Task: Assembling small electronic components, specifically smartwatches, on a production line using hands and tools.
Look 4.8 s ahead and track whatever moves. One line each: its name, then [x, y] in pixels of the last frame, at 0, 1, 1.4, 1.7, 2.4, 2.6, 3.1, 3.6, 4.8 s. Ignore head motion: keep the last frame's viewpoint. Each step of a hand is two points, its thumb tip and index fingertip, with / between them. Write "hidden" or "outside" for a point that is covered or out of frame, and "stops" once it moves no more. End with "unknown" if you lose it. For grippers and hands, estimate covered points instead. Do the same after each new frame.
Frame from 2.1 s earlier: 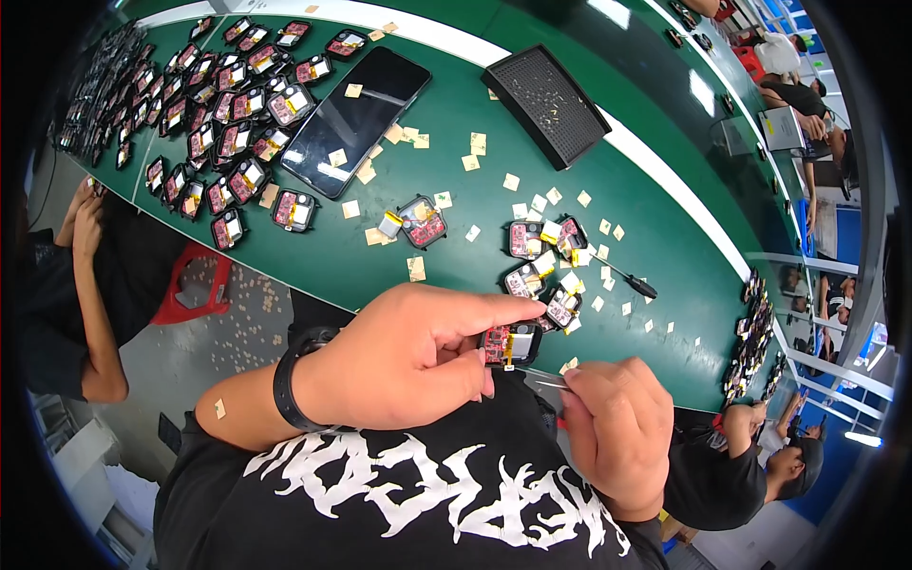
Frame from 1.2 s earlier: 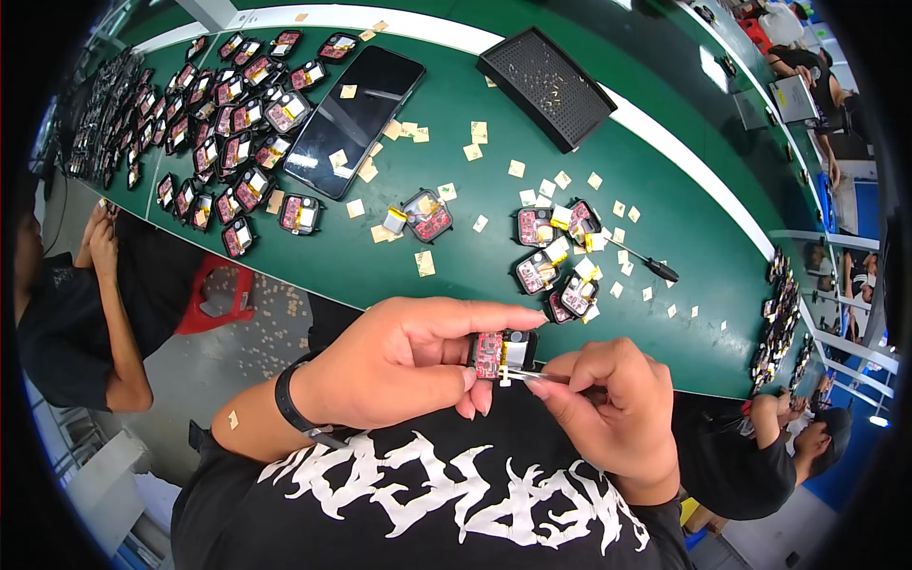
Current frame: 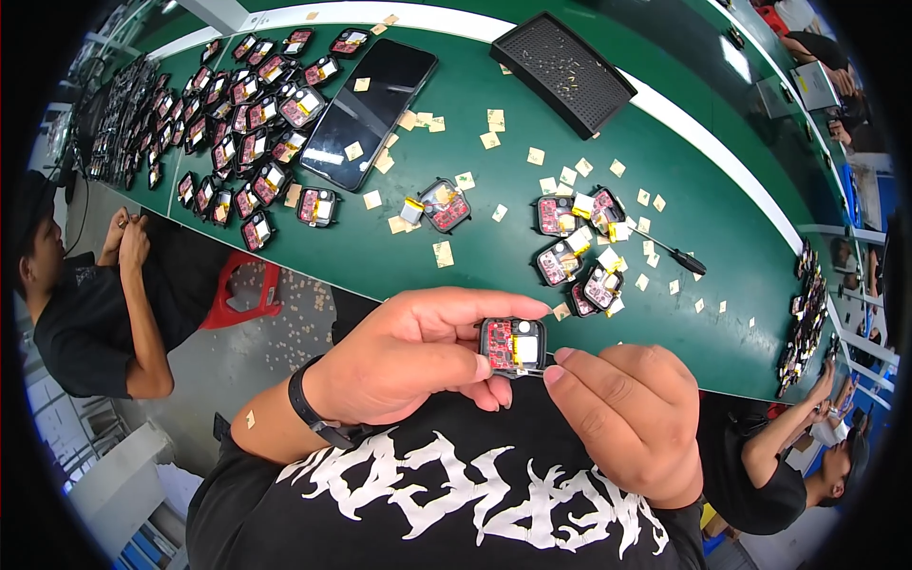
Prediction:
open black smartwatch case with red circuit board: [513, 346] [514, 346] [519, 360] [519, 366] [519, 376] [521, 378] [520, 375] [515, 379] [511, 373]
metal tweezers: [542, 370] [540, 366] [535, 382] [538, 391] [532, 396] [530, 397] [534, 396] [526, 399] [525, 396]
left hand: [483, 365]/[531, 310] [488, 370]/[538, 311] [493, 382]/[545, 324] [486, 390]/[541, 334] [485, 396]/[541, 343] [486, 400]/[544, 346] [487, 396]/[543, 339] [482, 400]/[541, 349] [481, 392]/[536, 342]
right hand: [574, 394]/[563, 371] [572, 394]/[562, 369] [572, 411]/[557, 381] [581, 422]/[566, 388] [566, 431]/[551, 398] [565, 430]/[549, 399] [574, 426]/[559, 394] [565, 429]/[548, 400] [556, 423]/[545, 393]

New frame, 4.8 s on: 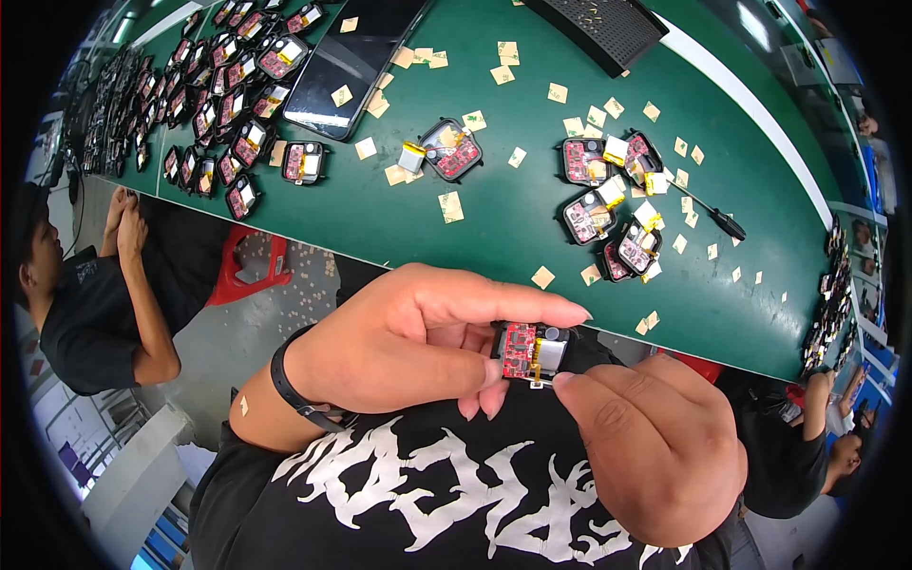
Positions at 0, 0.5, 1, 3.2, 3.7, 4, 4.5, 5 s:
open black smartwatch case with red circuit board: [533, 352] [527, 355] [521, 347] [214, 109] [179, 63] hidden hidden hidden
metal tweezers: [550, 380] [543, 379] [593, 381] hidden hidden hidden [657, 346] [673, 328]
open black smartwatch case with red circuit board: [638, 247] [638, 247] [638, 247] [639, 261] [640, 264] [646, 282] [628, 261] [657, 282]
left hand: [497, 377]/[563, 314] [488, 381]/[562, 322] [508, 367]/[553, 316] [226, 118]/[220, 98] [197, 59]/[186, 43] [623, 286]/[632, 234] [612, 282]/[621, 220] [617, 298]/[662, 242]
right hand: [584, 412]/[574, 379] [593, 416]/[572, 384] [628, 399]/[629, 377] [623, 291]/[663, 235] [607, 288]/[660, 245] [602, 314]/[665, 258] [653, 318]/[657, 316] [657, 318]/[667, 321]

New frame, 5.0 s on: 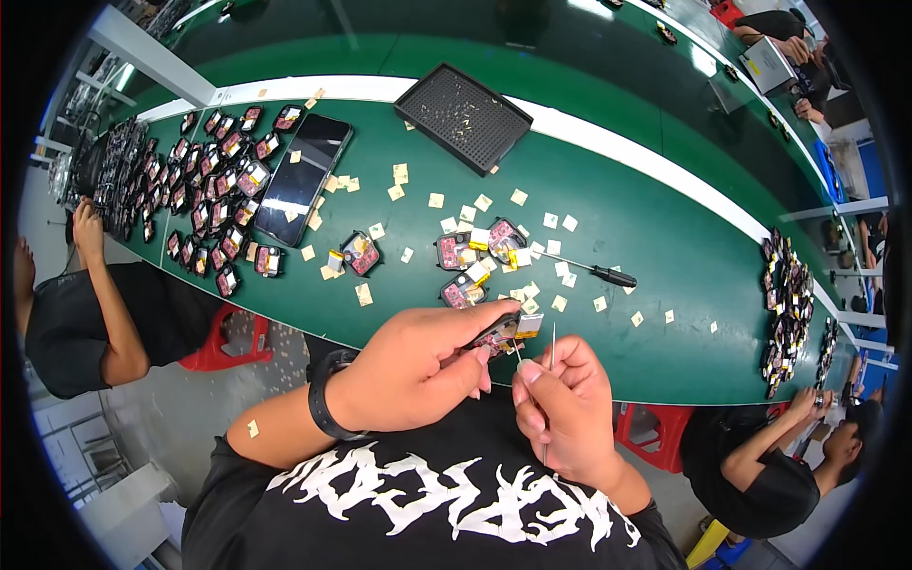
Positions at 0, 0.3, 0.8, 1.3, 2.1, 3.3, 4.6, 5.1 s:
metal tweezers: [547, 373] [537, 370] [544, 367] [550, 365] hidden [493, 425] hidden hidden
open black smartwatch case with red circuit board: [496, 335] [494, 339] [496, 345] [502, 342] [497, 349] [459, 382] [462, 400] [455, 399]
left hand: [478, 352]/[515, 304] [481, 351]/[512, 308] [486, 356]/[511, 328] [485, 359]/[516, 324] [476, 366]/[512, 324] [451, 381]/[481, 385] [443, 411]/[490, 374] [429, 413]/[482, 375]
right hand: [528, 367]/[542, 368] [537, 376]/[558, 362] [521, 356]/[529, 343] [515, 359]/[520, 348] [506, 352]/[521, 338] [481, 399]/[476, 368] [493, 420]/[471, 408] [486, 415]/[465, 405]

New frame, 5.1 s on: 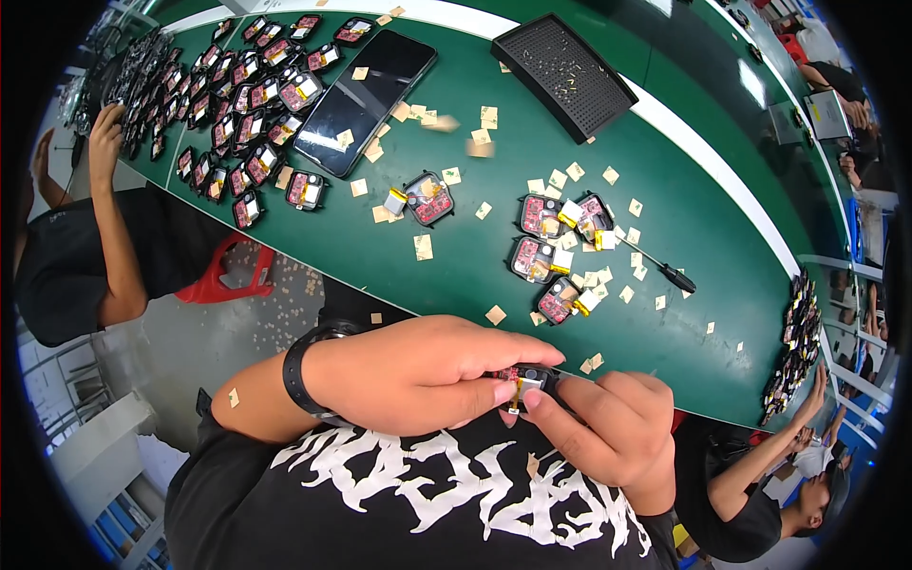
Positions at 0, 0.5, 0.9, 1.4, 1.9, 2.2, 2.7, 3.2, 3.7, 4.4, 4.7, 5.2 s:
metal tweezers: hidden hidden [626, 282] hidden hidden hidden [588, 374] [594, 377] [590, 365] [620, 358] [628, 355] [632, 349]
open black smartwatch case with red circuit board: [524, 383] [512, 374] [227, 112] hidden hidden hidden hidden hidden hidden hidden hidden hidden
open black smartwatch case with red circuit board: [593, 217] [593, 217] [593, 217] [602, 229] [562, 292] [564, 295] [573, 296] [595, 315] [592, 318] [585, 328] [587, 325] [593, 325]
left hand: [496, 399]/[557, 361] [476, 388]/[537, 348] [233, 112]/[227, 109] [238, 72]/[224, 63] [535, 302]/[568, 263] [534, 302]/[562, 271] [549, 309]/[570, 269] [562, 320]/[576, 293] [568, 318]/[578, 298] [567, 331]/[576, 311] [556, 336]/[574, 311] [562, 341]/[579, 315]
right hand: [548, 403]/[538, 393] [547, 395]/[532, 391] [604, 272]/[643, 228] [584, 249]/[612, 216] [593, 335]/[612, 293] [610, 330]/[587, 378] [596, 350]/[585, 351] [590, 340]/[589, 340] [567, 365]/[590, 350] [580, 346]/[587, 340] [588, 341]/[592, 340] [593, 340]/[590, 328]

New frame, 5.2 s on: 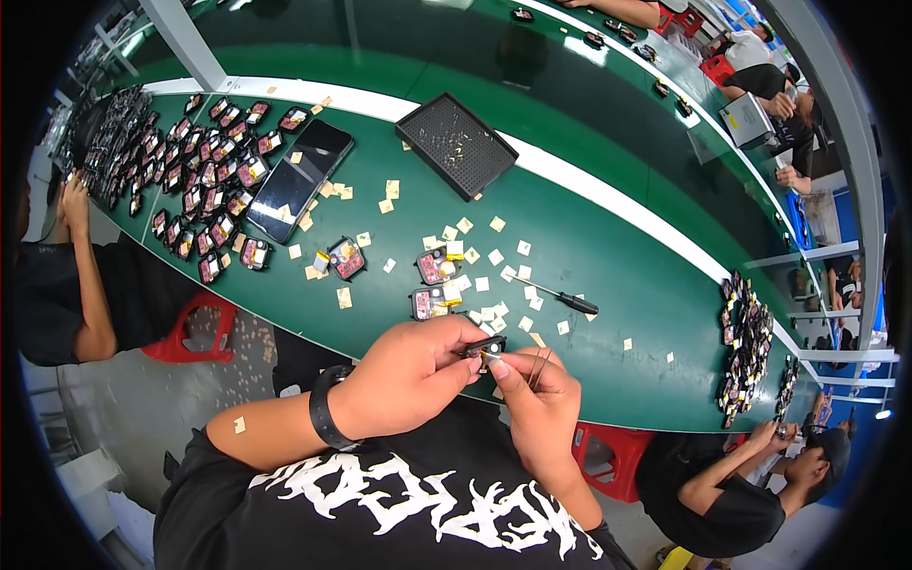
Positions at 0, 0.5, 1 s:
open black smartwatch case with red circuit board: [484, 348] [482, 363] [479, 377]
left hand: [466, 368]/[481, 345] [468, 375]/[489, 361] [469, 392]/[488, 374]

